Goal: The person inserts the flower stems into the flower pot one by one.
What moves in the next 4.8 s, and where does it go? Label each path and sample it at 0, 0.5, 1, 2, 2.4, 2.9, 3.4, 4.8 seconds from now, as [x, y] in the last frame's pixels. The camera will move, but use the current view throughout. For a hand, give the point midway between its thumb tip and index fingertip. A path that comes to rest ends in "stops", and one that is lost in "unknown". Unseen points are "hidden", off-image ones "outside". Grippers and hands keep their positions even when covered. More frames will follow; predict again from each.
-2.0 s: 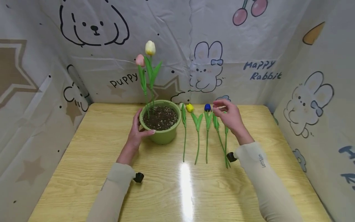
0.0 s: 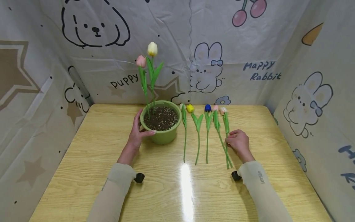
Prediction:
white artificial tulip with pink tinge: [227, 133] [228, 131] [230, 128] [235, 121] [232, 119] [227, 111] [223, 103] [197, 74]
right hand: [226, 136] [227, 135] [228, 132] [231, 125] [228, 123] [222, 117] [217, 109] [189, 86]

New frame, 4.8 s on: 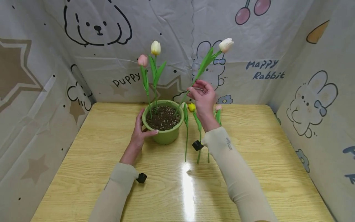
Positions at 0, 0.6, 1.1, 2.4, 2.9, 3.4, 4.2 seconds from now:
white artificial tulip with pink tinge: [200, 73] [186, 70] [184, 71] [172, 74] [170, 75] [169, 76] [164, 78]
right hand: [191, 85] [178, 83] [176, 84] [168, 88] [167, 90] [167, 92] [164, 95]

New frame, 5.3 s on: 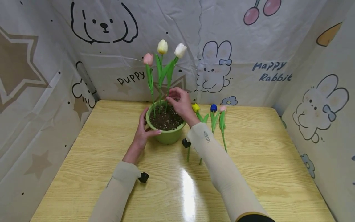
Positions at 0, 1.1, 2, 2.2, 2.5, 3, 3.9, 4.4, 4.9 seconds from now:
white artificial tulip with pink tinge: [169, 78] [167, 79] [170, 78] [172, 78] [171, 78] [169, 78] [166, 78] [165, 77] [180, 81]
right hand: [167, 96] [166, 98] [168, 96] [168, 97] [167, 97] [166, 97] [164, 99] [163, 97] [175, 97]

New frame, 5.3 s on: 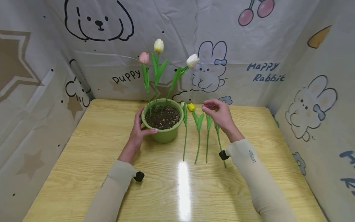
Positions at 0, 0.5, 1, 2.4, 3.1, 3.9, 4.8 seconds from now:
pink artificial tulip: [218, 133] [218, 133] [218, 133] [219, 132] [222, 132] [223, 124] [221, 113]
right hand: [202, 106] [223, 117] [223, 130] [217, 138] [219, 135] [219, 129] [215, 123]

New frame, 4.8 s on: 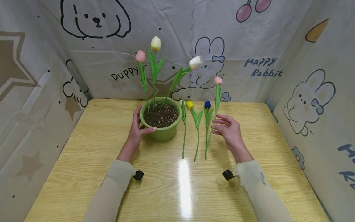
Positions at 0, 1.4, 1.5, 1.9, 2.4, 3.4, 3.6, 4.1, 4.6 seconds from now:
pink artificial tulip: [216, 110] [210, 83] [207, 83] [201, 79] [198, 81] [187, 80] [184, 80] [181, 80] [178, 80]
right hand: [213, 120] [199, 95] [196, 95] [191, 92] [189, 92] [181, 93] [179, 94] [177, 95] [174, 97]

